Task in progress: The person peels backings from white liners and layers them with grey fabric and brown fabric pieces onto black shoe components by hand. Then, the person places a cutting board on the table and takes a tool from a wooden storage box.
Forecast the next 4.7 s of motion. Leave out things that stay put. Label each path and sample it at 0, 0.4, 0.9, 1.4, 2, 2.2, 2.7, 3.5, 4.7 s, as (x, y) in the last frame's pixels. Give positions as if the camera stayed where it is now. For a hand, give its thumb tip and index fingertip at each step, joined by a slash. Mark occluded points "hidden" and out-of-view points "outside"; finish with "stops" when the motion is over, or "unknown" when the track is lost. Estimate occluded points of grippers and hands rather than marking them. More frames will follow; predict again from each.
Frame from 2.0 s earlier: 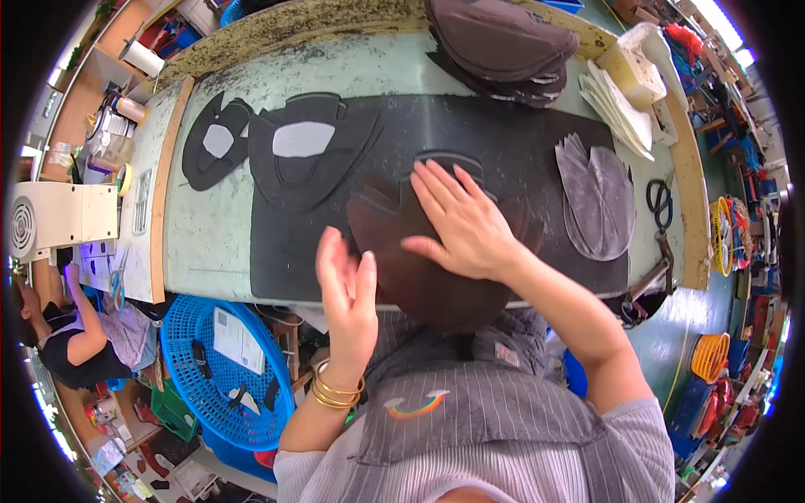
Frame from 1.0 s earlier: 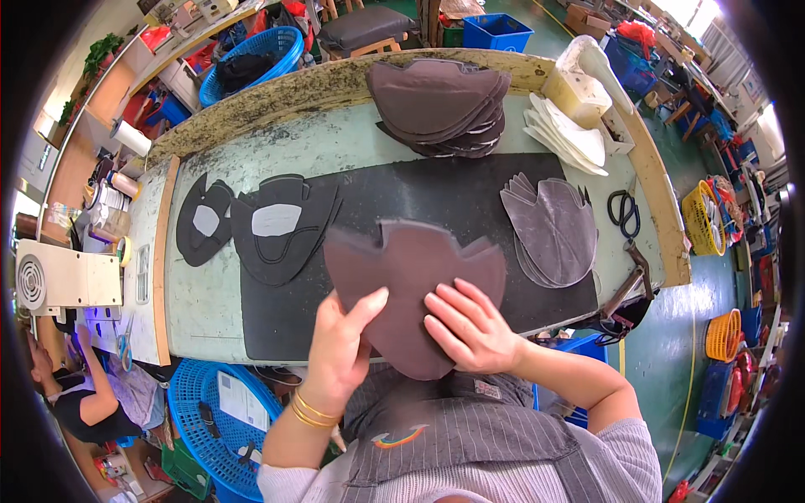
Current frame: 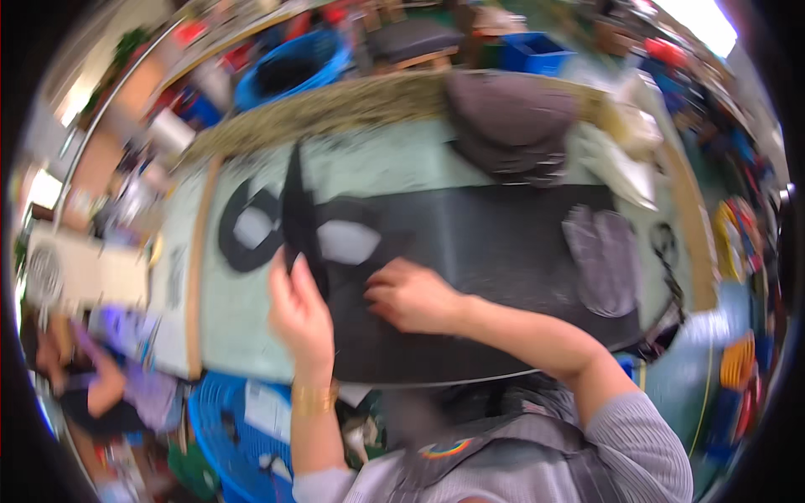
black shoe upper with grey patch: (302, 220) (461, 309) (462, 294) stops
white toe liner: hidden (617, 162) (615, 163) (656, 206) (613, 238) (615, 236) (494, 295) (554, 328) (471, 347)
white toe liner: hidden hidden hidden hidden hidden hidden (543, 237) (642, 162) (620, 186)
left hand: (300, 266)/(288, 251) (511, 367)/(495, 346) (576, 278)/(568, 268) (621, 214)/(609, 216) (562, 269)/(554, 253) (545, 250)/(555, 262) (475, 294)/(502, 288) (562, 322)/(529, 335) (435, 341)/(427, 310)
right hand: (377, 307)/(375, 294) (618, 176)/(627, 166) (619, 168)/(614, 168) (612, 226)/(614, 208) (551, 263)/(565, 263) (556, 272)/(565, 264) (631, 148)/(630, 147) (666, 136)/(667, 134) (493, 332)/(495, 301)

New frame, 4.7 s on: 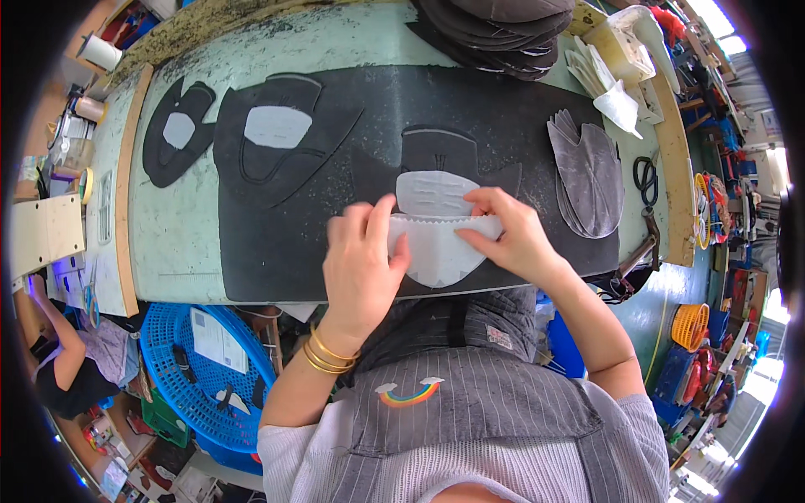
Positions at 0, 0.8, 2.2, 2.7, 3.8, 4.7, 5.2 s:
white toe liner: (439, 248) (419, 250) stops
brown fabric piece: (589, 176) (504, 189) (506, 240) (464, 233) hidden (476, 275) (424, 210)
clear backing film: hidden hidden hidden (580, 249) (566, 341) hidden hidden
left hand: (394, 240)/(385, 201) (507, 230)/(512, 222) (498, 247)/(513, 233) (498, 272)/(489, 249) (556, 256)/(560, 238) (446, 256)/(442, 227) (367, 181)/(351, 161)
right hand: (464, 234)/(468, 198) (530, 211)/(544, 199) (536, 250)/(535, 240) (593, 208)/(591, 209) (603, 319)/(600, 309) (547, 255)/(523, 242) (479, 193)/(473, 185)

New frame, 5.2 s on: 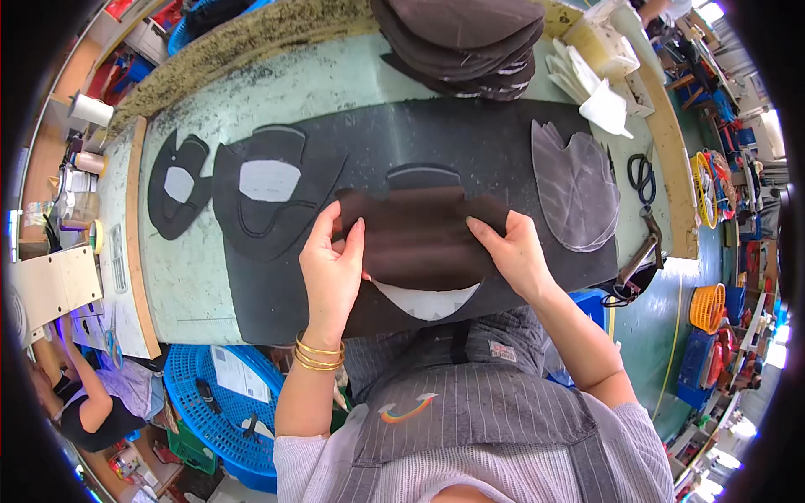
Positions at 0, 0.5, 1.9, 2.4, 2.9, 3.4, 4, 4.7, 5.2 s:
black shoe upper with grey patch: (269, 189) (269, 189) (269, 189) (269, 189) (269, 189) (263, 191) (411, 240) stops
white toe liner: (606, 109) (606, 109) (606, 109) (606, 109) (606, 109) (606, 109) (484, 205) (471, 218) (469, 197)
brown fabric piece: (423, 239) (425, 221) (436, 246) (426, 239) (408, 245) (408, 245) hidden hidden hidden
left hand: (362, 222)/(346, 202) (357, 203)/(346, 185) (448, 298)/(439, 244) (388, 303)/(405, 271) (357, 254)/(337, 209) (262, 258)/(260, 234) (447, 225)/(464, 216) (469, 280)/(467, 266) (490, 277)/(497, 264)
right hand: (471, 221)/(466, 213) (476, 199)/(467, 188) (500, 222)/(502, 222) (475, 269)/(469, 239) (414, 288)/(406, 214) (544, 148)/(561, 122) (475, 275)/(484, 241) (494, 287)/(500, 282) (530, 248)/(519, 243)

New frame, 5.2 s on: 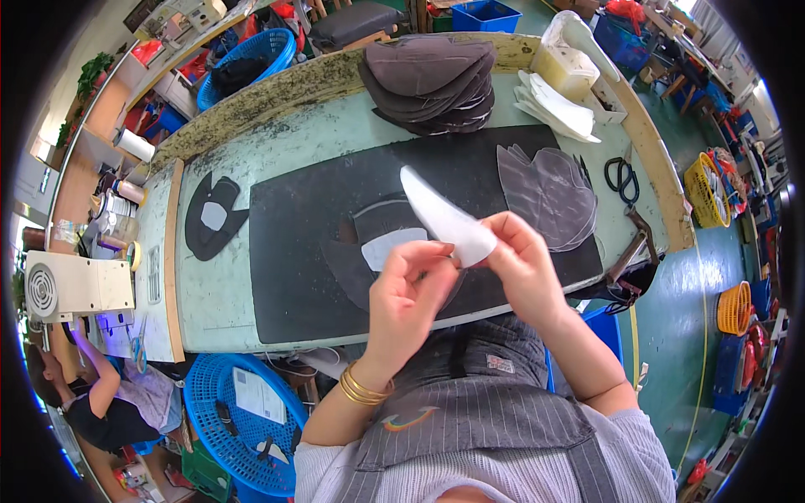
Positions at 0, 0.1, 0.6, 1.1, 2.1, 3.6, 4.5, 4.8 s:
white toe liner: (447, 219) (475, 217) (457, 214) (475, 228) (448, 238) (400, 281) (371, 293) (371, 293)
brown fabric piece: (550, 197) (550, 197) (550, 197) (550, 197) (550, 197) (550, 197) (545, 194) (471, 226)
left hand: (438, 258)/(446, 251) (449, 265)/(452, 251) (429, 266)/(437, 245) (430, 271)/(444, 253) (442, 285)/(440, 283) (364, 280)/(354, 263) (462, 290)/(459, 266) (455, 260)/(464, 255)
right hand: (478, 240)/(472, 239) (460, 261)/(462, 246) (453, 263)/(442, 243) (462, 258)/(465, 250) (445, 270)/(466, 283) (431, 272)/(433, 260) (542, 221)/(544, 217) (475, 251)/(476, 238)

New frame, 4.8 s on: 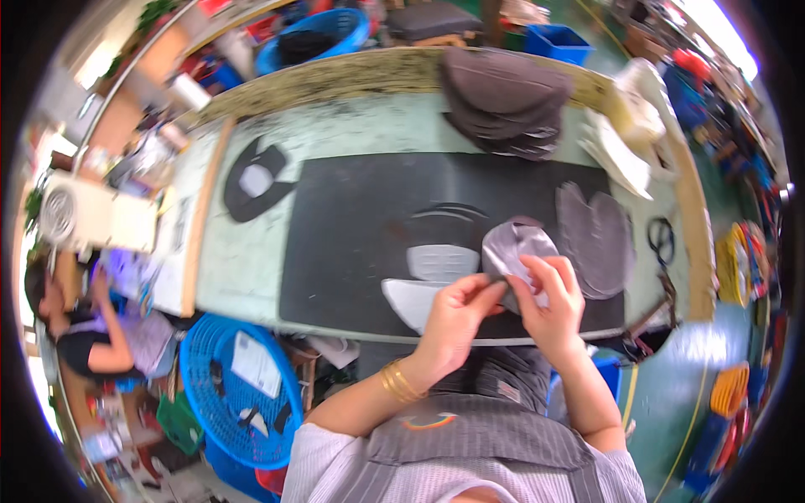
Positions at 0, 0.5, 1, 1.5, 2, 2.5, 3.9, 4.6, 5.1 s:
brown fabric piece: (516, 254) (465, 252) (477, 268) (487, 288) (485, 279) (470, 357) (444, 275) (446, 282) (454, 286)
clear backing film: hidden hidden hidden (515, 296) (510, 269) (549, 386) hidden hidden hidden
left hand: (495, 285)/(504, 282) (468, 287)/(481, 274) (475, 297)/(484, 284) (492, 304)/(493, 305) (473, 282)/(478, 279) (459, 306)/(465, 315) (388, 242)/(390, 235) (394, 253)/(390, 243) (388, 275)/(389, 252)
right hand: (516, 281)/(521, 268) (495, 303)/(481, 272) (494, 301)/(487, 288) (533, 290)/(527, 283) (527, 272)/(533, 266) (578, 377)/(576, 381) (485, 243)/(479, 243) (485, 255)/(480, 255) (486, 268)/(480, 254)

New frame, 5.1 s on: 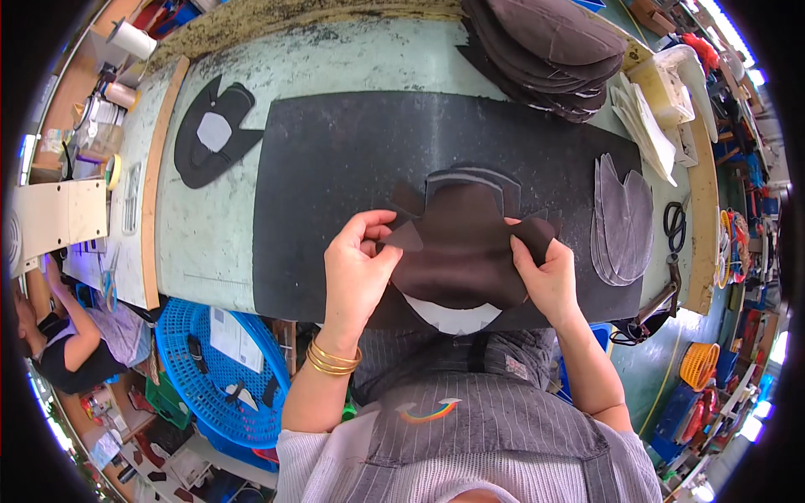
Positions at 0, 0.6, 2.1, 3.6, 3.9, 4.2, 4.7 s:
black shoe upper with grey patch: (214, 133) (214, 133) (216, 133) (493, 251) stops
white toe liner: hidden hidden hidden (630, 137) (682, 161) (622, 152) (577, 198)
left hand: (393, 249)/(393, 217) (466, 281)/(470, 238) (216, 189)/(199, 172) (608, 122)/(622, 110) (662, 163)/(660, 158) (613, 175)/(616, 179) (568, 238)/(570, 225)

